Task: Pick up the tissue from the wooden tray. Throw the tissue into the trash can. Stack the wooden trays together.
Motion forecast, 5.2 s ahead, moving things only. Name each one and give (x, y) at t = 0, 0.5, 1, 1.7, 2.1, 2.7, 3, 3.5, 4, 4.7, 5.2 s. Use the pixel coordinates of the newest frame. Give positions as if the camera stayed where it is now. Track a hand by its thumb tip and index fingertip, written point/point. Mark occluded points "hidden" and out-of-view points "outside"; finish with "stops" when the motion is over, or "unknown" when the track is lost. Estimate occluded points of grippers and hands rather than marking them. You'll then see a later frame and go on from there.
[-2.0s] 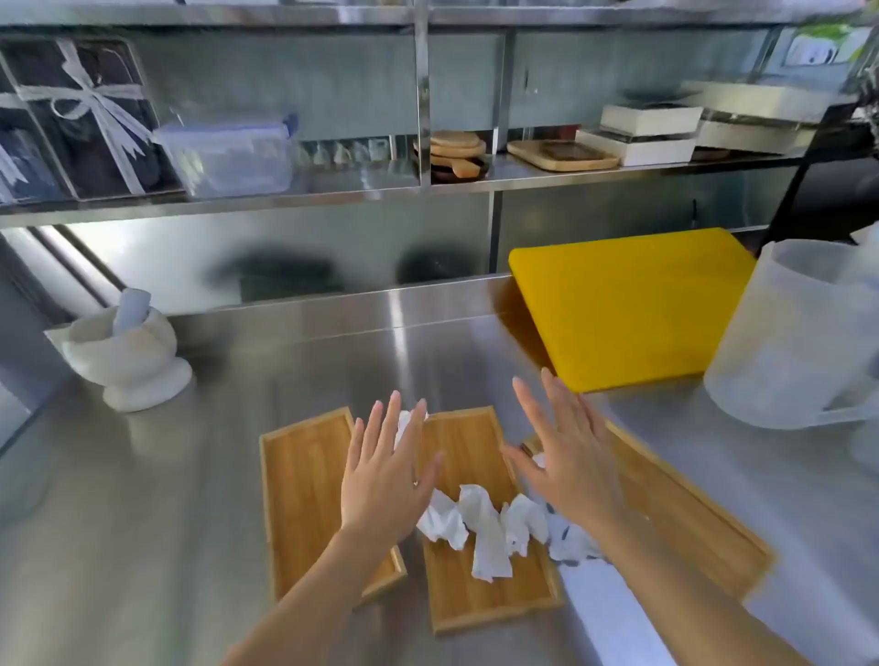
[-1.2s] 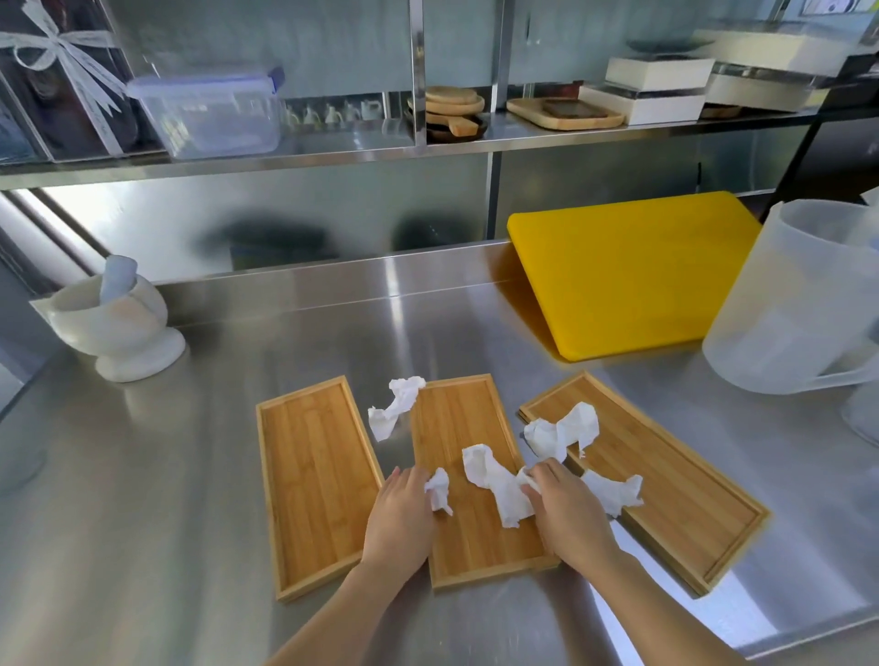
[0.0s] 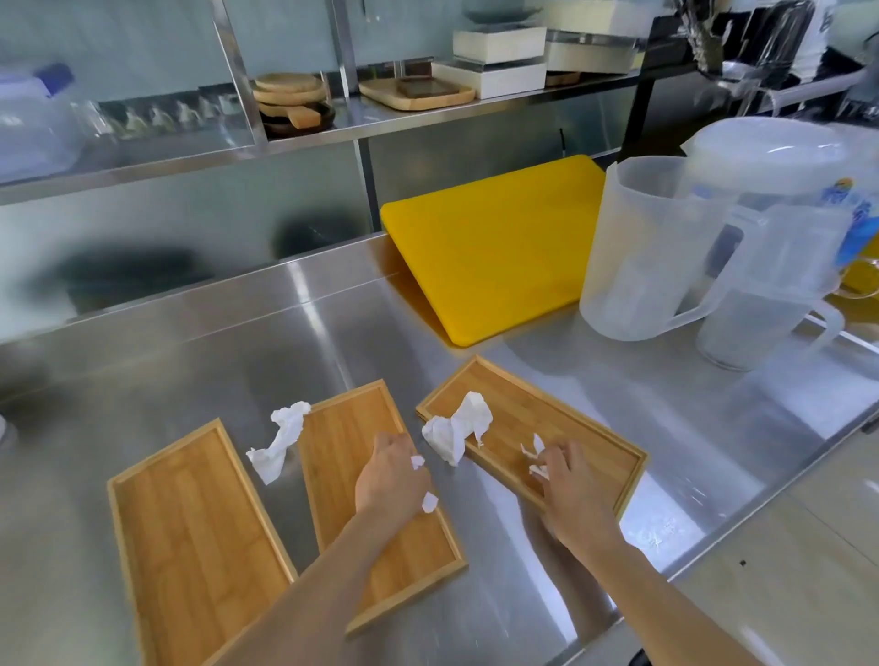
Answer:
crumpled white tissue: (279, 441) (279, 441) (279, 441) (287, 429) (465, 425) (827, 629) outside outside hidden hidden hidden
crumpled white tissue: (457, 426) (472, 430) (190, 507) (150, 542) (362, 469) (702, 626) outside outside hidden hidden hidden
crumpled white tissue: (537, 457) (574, 426) (226, 453) hidden hidden hidden hidden hidden hidden hidden hidden
left hand: (419, 459)/(412, 447) (462, 422)/(463, 411) (188, 501)/(188, 503) (160, 527)/(159, 543) (361, 454)/(358, 462) (673, 595)/(663, 581) outside outside outside (856, 566)/(819, 513) (562, 473)/(520, 433)
right hand: (531, 476)/(534, 452) (549, 445)/(549, 442) (306, 427)/(296, 403) (291, 430)/(292, 447) (467, 417)/(466, 410) (864, 633)/(848, 597) outside outside outside outside (629, 436)/(644, 402)

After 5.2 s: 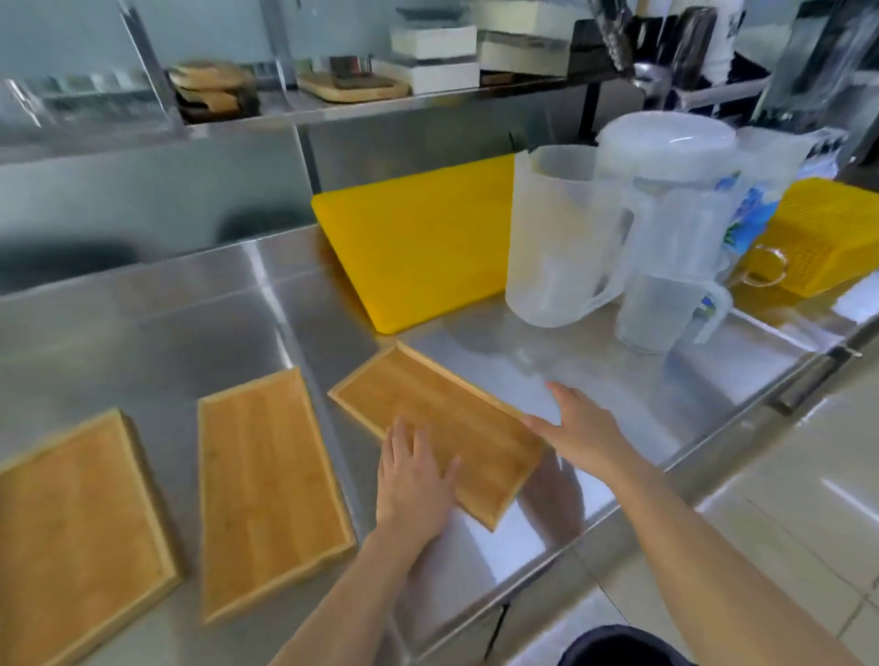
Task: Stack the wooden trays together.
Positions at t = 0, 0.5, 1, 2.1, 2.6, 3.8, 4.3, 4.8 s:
wooden tray: (71, 536) (71, 536) (71, 536) (71, 536) (71, 536) (65, 537) (81, 542) (100, 443)
wooden tray: (442, 426) (430, 432) (433, 446) (269, 465) (259, 468) (252, 471) stops
left hand: (457, 450)/(421, 413) (470, 438)/(427, 424) (408, 448)/(393, 447) (208, 524)/(208, 504) (240, 608)/(222, 575) (44, 608)/outside outside outside
right hand: (524, 412)/(546, 380) (491, 440)/(507, 427) (480, 451)/(490, 459) (314, 474)/(334, 496) (305, 558)/(317, 508) (68, 591)/(104, 522) (77, 563)/(126, 531) (157, 460)/(175, 441)

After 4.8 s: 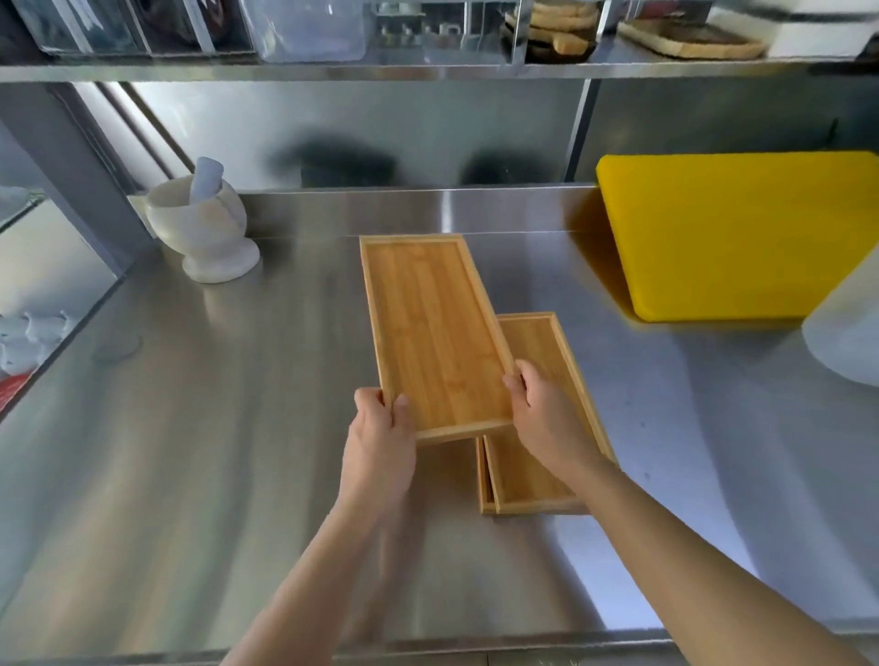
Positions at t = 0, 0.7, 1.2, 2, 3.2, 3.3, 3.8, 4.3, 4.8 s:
wooden tray: (434, 334) (544, 397) stops
wooden tray: (486, 481) (486, 481) (540, 508) (540, 506) (544, 509) stops
wooden tray: (547, 405) (547, 405) (552, 502) stops
left hand: (396, 384)/(394, 403) (500, 453)/(490, 438) (529, 512)/(518, 469) (503, 505)/(500, 473) (507, 499)/(489, 434) (507, 501)/(487, 436) (504, 508)/(484, 440) (512, 503)/(461, 447) (500, 392)/(476, 429)
right hand: (502, 370)/(500, 357) (614, 437)/(609, 439) (579, 485)/(602, 431) (580, 502)/(601, 440) (589, 493)/(595, 443) (590, 494)/(598, 444) (590, 495)/(596, 444) (600, 481)/(620, 445) (598, 420)/(586, 429)

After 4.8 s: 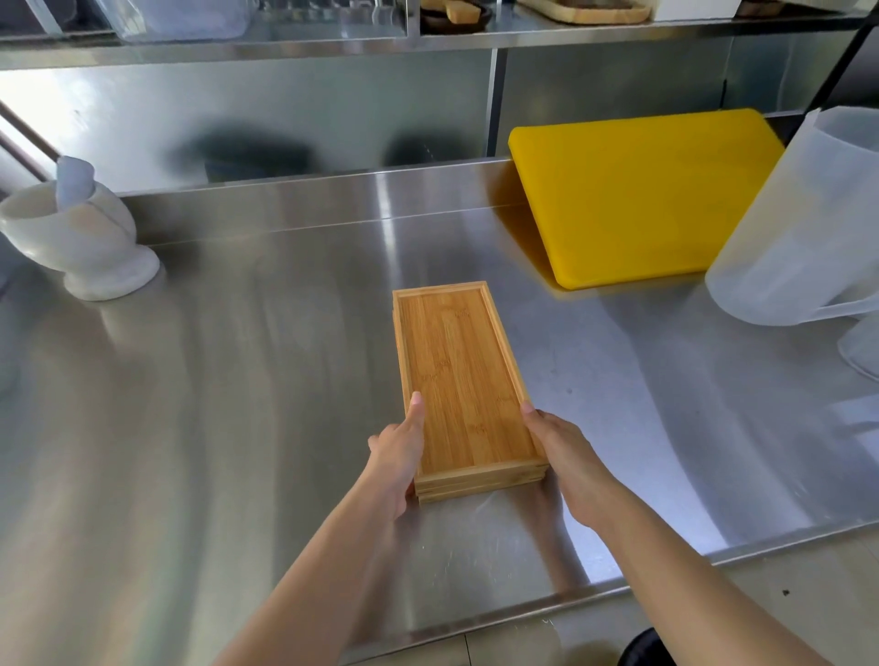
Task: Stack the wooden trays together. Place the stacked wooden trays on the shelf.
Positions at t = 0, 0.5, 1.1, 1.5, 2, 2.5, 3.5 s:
wooden tray: (464, 379) (462, 373) (435, 291) (375, 49) outside outside outside
wooden tray: (482, 489) (478, 486) (454, 407) (394, 163) (353, 61) (344, 50) (339, 31)
wooden tray: (482, 482) (480, 475) (455, 396) (393, 151) (351, 48) (344, 38) (337, 17)
left hand: (419, 380)/(406, 419) (415, 405)/(400, 436) (382, 325)/(392, 350) (321, 63)/(326, 97) outside/(304, 13) (321, 64)/(316, 40) (303, 36)/(300, 29)
right hand: (519, 394)/(514, 403) (511, 386)/(504, 398) (489, 317)/(485, 326) (433, 79)/(433, 101) (377, 7)/(384, 16) (364, 44)/(361, 26) (367, 35)/(374, 34)

